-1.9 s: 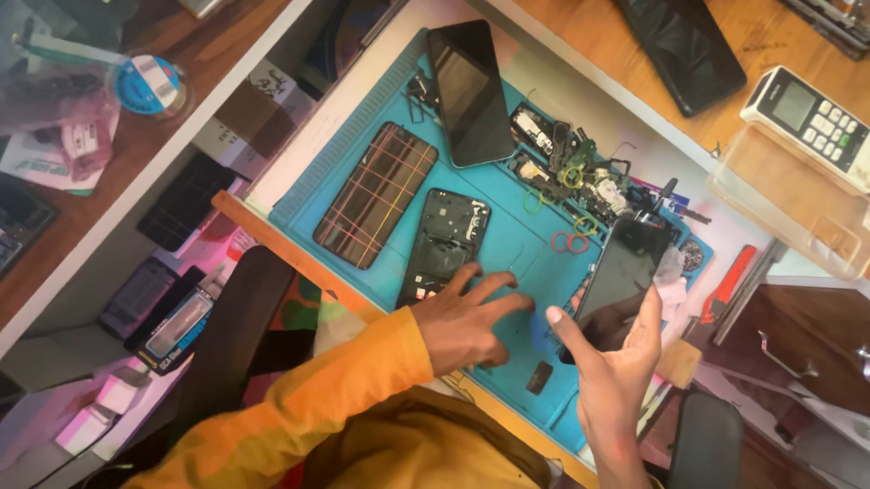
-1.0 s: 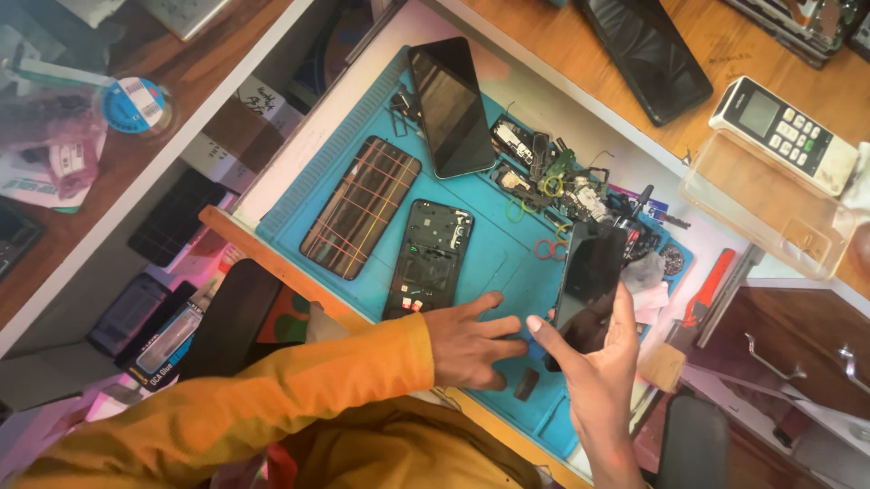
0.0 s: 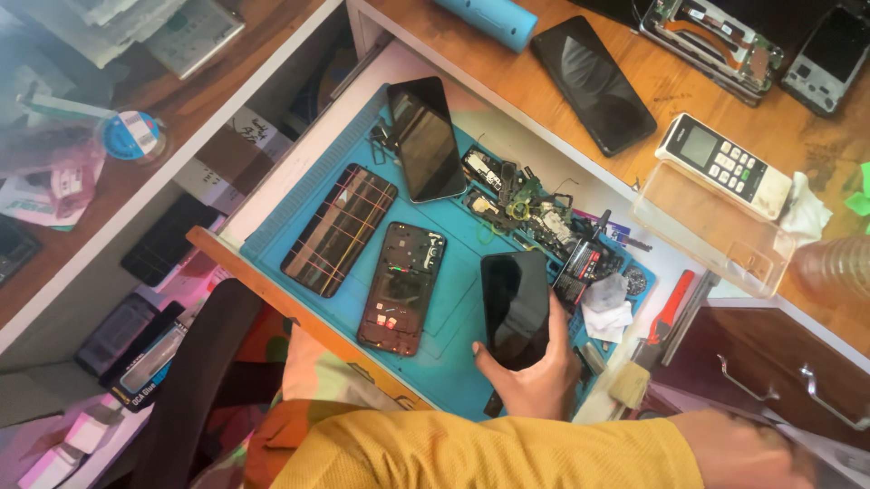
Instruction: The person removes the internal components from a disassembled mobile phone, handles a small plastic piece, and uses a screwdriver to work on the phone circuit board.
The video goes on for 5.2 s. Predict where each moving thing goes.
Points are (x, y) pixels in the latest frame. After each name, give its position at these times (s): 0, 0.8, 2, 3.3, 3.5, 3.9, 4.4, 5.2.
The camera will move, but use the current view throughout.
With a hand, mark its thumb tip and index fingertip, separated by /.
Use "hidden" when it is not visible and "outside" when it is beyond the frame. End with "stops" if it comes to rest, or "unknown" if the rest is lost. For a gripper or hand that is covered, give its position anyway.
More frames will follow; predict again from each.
black smartphone with dark screen: (517, 316) (530, 317) (433, 331) (458, 342) (460, 331) (456, 316) (461, 306) (477, 299)
small flat dark prying piece: (495, 403) (495, 403) (515, 407) (531, 302) (529, 293) (531, 282) (521, 279) (538, 267)
left hand: (782, 480)/(798, 468) (470, 344)/(460, 312) (428, 306)/(429, 275) (498, 340)/(464, 280) (502, 337)/(460, 245) (500, 323)/(467, 240) (501, 319)/(465, 241) (516, 329)/(498, 225)
right hand: (479, 343)/(544, 283) (488, 349)/(558, 290) (490, 421)/(513, 392) (539, 319)/(545, 296) (538, 311)/(548, 290) (537, 301)/(553, 281) (527, 293)/(541, 287) (554, 279)/(568, 259)

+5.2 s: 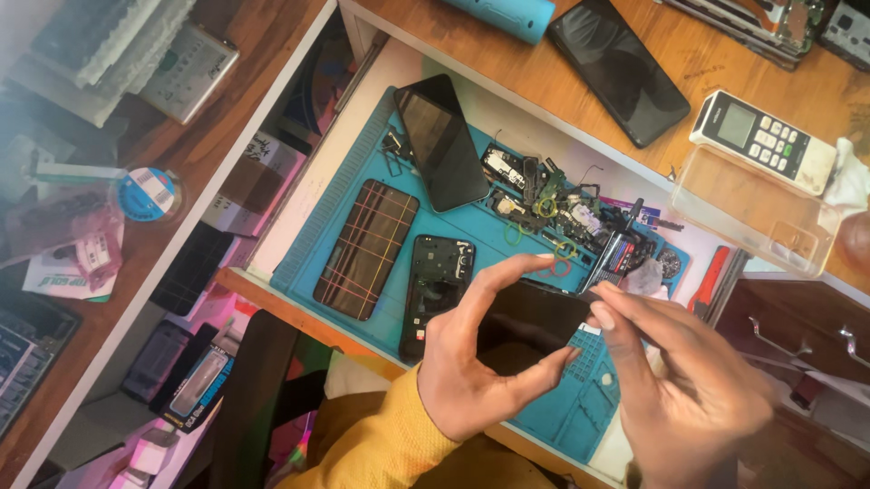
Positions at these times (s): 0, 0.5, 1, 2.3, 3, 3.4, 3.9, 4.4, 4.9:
black smartphone with dark screen: (527, 333) (527, 333) (524, 333) (518, 335) (578, 297) (572, 307) (570, 310) (558, 308) (559, 309)
small flat dark prying piece: (590, 296) (584, 295) (580, 295) hidden (620, 282) (604, 289) (609, 295) (597, 296) (594, 293)
left hand: (571, 361)/(542, 253) (564, 359)/(544, 253) (563, 362)/(542, 256) (546, 365)/(535, 280) (599, 325)/(590, 251) (592, 332)/(591, 267) (591, 336)/(588, 285) (583, 336)/(597, 303) (581, 338)/(600, 292)
right hand: (606, 303)/(619, 282) (603, 303)/(611, 279) (601, 307)/(607, 278) (585, 317)/(585, 289) (642, 296)/(647, 268) (616, 322)/(621, 302) (632, 312)/(630, 287) (619, 314)/(621, 291) (615, 318)/(618, 287)

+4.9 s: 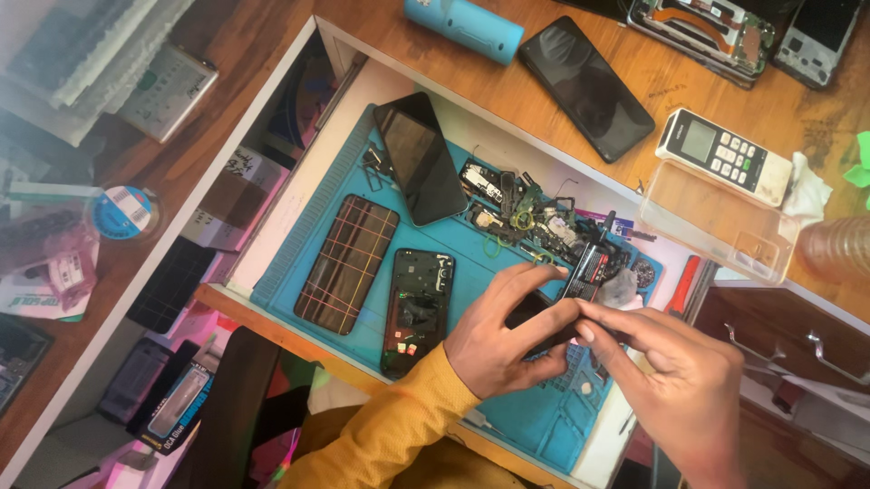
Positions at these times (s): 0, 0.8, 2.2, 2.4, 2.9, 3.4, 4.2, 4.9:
black smartphone with dark screen: (538, 323) (529, 324) (530, 326) (531, 326) (526, 324) (525, 325) (519, 325) (517, 323)
small flat dark prying piece: (572, 307) (561, 313) (572, 317) (571, 316) (567, 314) (563, 321) (558, 322) (552, 319)
left hand: (561, 351)/(577, 307) (554, 341)/(543, 300) (558, 345)/(564, 321) (556, 343)/(567, 316) (554, 345)/(554, 307) (555, 343)/(555, 305) (548, 344)/(550, 314) (542, 341)/(541, 293)
right hand: (592, 331)/(595, 301) (582, 331)/(591, 306) (598, 328)/(596, 304) (597, 329)/(593, 303) (586, 329)/(592, 303) (582, 336)/(593, 315) (577, 337)/(582, 309) (566, 330)/(580, 307)

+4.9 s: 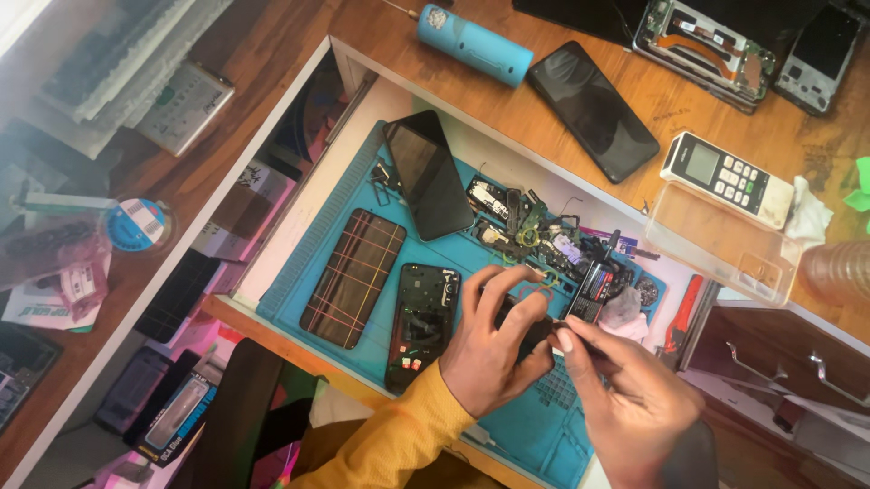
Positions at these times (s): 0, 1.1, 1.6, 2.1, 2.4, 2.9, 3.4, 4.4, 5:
black smartphone with dark screen: (522, 330) (513, 332) (508, 329) (508, 335) (507, 338) (513, 340) (511, 347) (508, 358) (486, 344)
small flat dark prying piece: (556, 326) (544, 328) (540, 327) (536, 331) (535, 334) (539, 336) (537, 345) (529, 357) (499, 317)
left hand: (546, 348)/(545, 300) (534, 349)/(540, 311) (534, 342)/(537, 304) (530, 344)/(531, 307) (531, 347)/(533, 316) (538, 353)/(525, 332) (533, 358)/(530, 329) (534, 365)/(523, 343) (504, 346)/(473, 326)
right hand: (570, 337)/(584, 315) (562, 339)/(571, 320) (553, 340)/(568, 325) (549, 343)/(565, 333) (542, 352)/(558, 339) (560, 350)/(568, 334) (556, 359)/(562, 342) (584, 344)/(591, 318) (500, 289)/(511, 260)

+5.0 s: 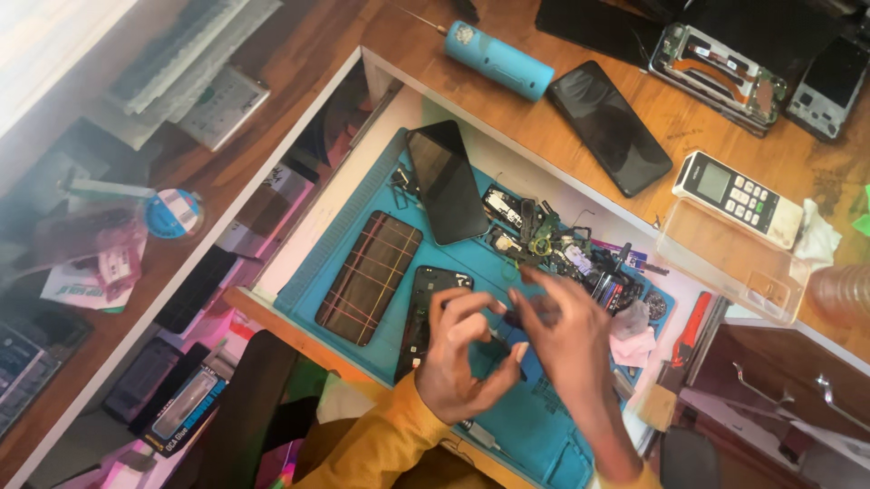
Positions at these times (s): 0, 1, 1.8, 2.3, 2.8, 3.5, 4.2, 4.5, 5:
black smartphone with dark screen: (500, 346) (478, 353) (497, 322) (506, 339) (506, 350) (508, 339) (513, 337) stops
small flat dark prying piece: (514, 321) (500, 328) (527, 302) (522, 318) (526, 328) (539, 333) (530, 318) (535, 317) (537, 313)
glossy black smartphone with silver edge: (447, 182) (427, 173) hidden hidden hidden hidden hidden hidden hidden
left hand: (517, 350)/(490, 327) (509, 354)/(472, 343) (520, 320)/(485, 299) (528, 332)/(505, 304) (531, 341)/(508, 310) (528, 322)/(503, 290) (540, 331)/(519, 298) (538, 328)/(521, 287) (532, 331)/(516, 287)
right hand: (514, 295)/(525, 268) (430, 230)/(467, 158) (746, 384)/(862, 347) (761, 429)/(833, 396) (768, 413)/(815, 383) (766, 390)/(784, 369) (535, 333)/(525, 308) (548, 320)/(548, 307) (550, 328)/(557, 308)

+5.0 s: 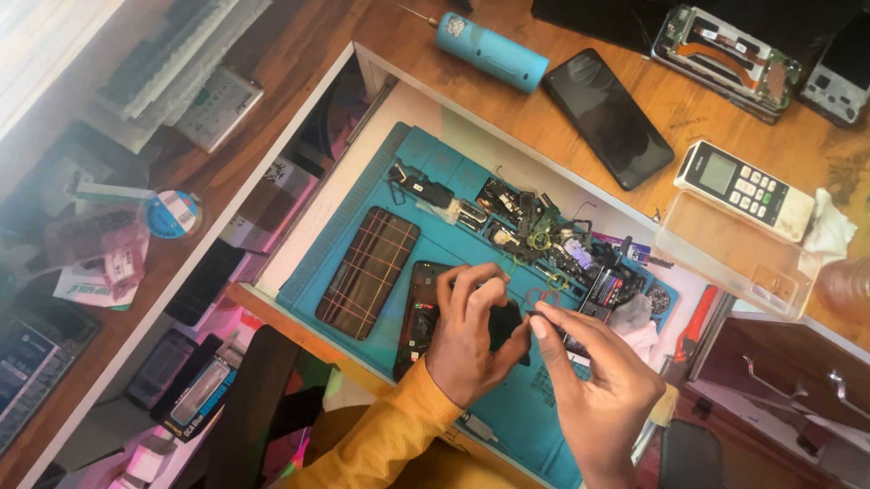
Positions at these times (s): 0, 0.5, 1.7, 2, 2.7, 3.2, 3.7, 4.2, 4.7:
black smartphone with dark screen: (503, 327) (502, 328) (495, 324) (491, 326) (481, 332) (469, 327) (474, 335) (484, 336) (489, 337)
small flat dark prying piece: (529, 310) (523, 308) (516, 310) (510, 312) (502, 321) (492, 333) (503, 329) (507, 331) (521, 334)
left hand: (526, 326)/(507, 283) (524, 327)/(505, 285) (511, 324)/(499, 290) (513, 330)/(498, 285) (492, 324)/(481, 299) (481, 333)/(469, 305) (494, 334)/(494, 310) (497, 336)/(495, 302) (510, 328)/(507, 307)
right hand: (541, 325)/(549, 305) (531, 323)/(544, 305) (523, 327)/(538, 320) (518, 331)/(525, 319) (518, 334)/(524, 316) (502, 342)/(513, 327) (518, 338)/(526, 323) (519, 339)/(527, 325) (527, 345)/(542, 334)

